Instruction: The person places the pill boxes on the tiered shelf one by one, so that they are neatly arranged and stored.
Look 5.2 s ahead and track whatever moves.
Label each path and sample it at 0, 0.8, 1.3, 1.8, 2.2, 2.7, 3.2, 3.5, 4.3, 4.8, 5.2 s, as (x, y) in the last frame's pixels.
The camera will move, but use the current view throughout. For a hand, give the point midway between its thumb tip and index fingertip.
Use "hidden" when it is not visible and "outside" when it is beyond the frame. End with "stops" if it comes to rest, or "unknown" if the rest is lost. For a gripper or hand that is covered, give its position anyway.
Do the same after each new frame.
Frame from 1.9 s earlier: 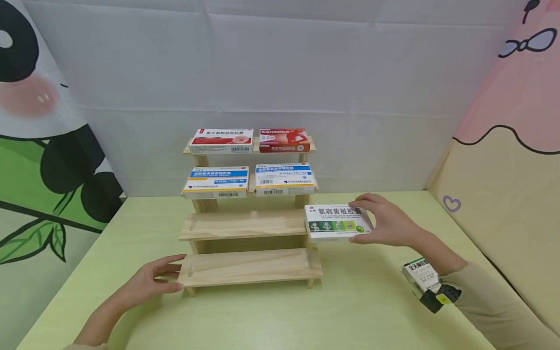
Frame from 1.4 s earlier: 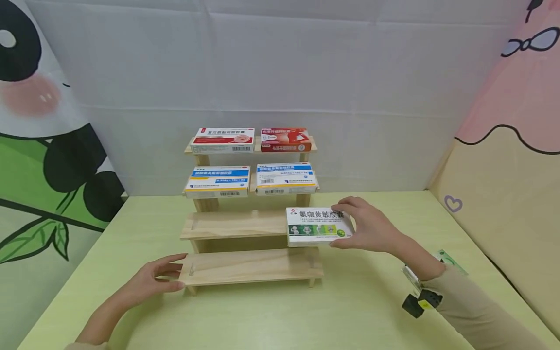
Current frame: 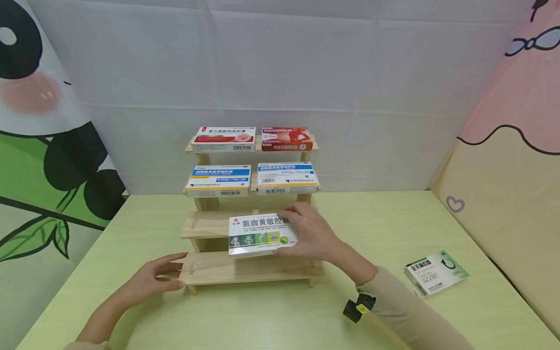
white medicine box with green picture strip: (262, 234) (234, 229) (228, 228) (219, 228) (216, 228) stops
right hand: (267, 233) (242, 228) (234, 227) (226, 227) (223, 227) (220, 226) (219, 224) (221, 223) (243, 226) (262, 232) (287, 237)

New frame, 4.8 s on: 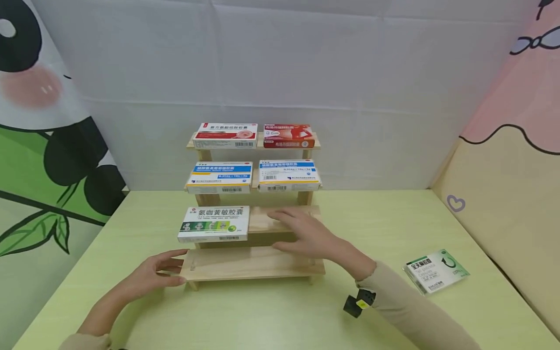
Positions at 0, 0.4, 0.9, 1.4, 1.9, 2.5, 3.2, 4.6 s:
white and green medicine box with black ring: (437, 270) (437, 270) (437, 270) (437, 270) (437, 270) (437, 270) (439, 273) (422, 267)
right hand: (263, 230) (289, 235) (320, 236) (364, 237) (402, 252) (434, 264) (434, 267) (417, 268)

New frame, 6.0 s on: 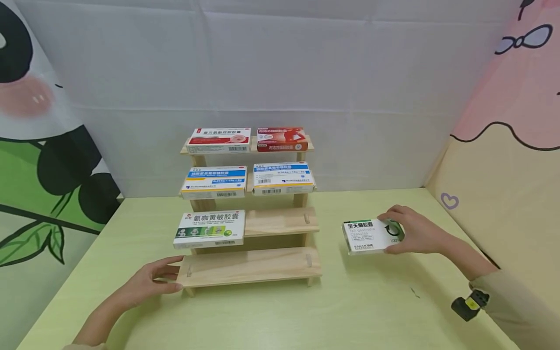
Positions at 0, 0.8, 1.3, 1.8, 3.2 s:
white and green medicine box with black ring: (374, 235) (344, 219) (321, 218) (300, 222) (280, 225)
right hand: (372, 235) (344, 219) (321, 218) (301, 222) (281, 224)

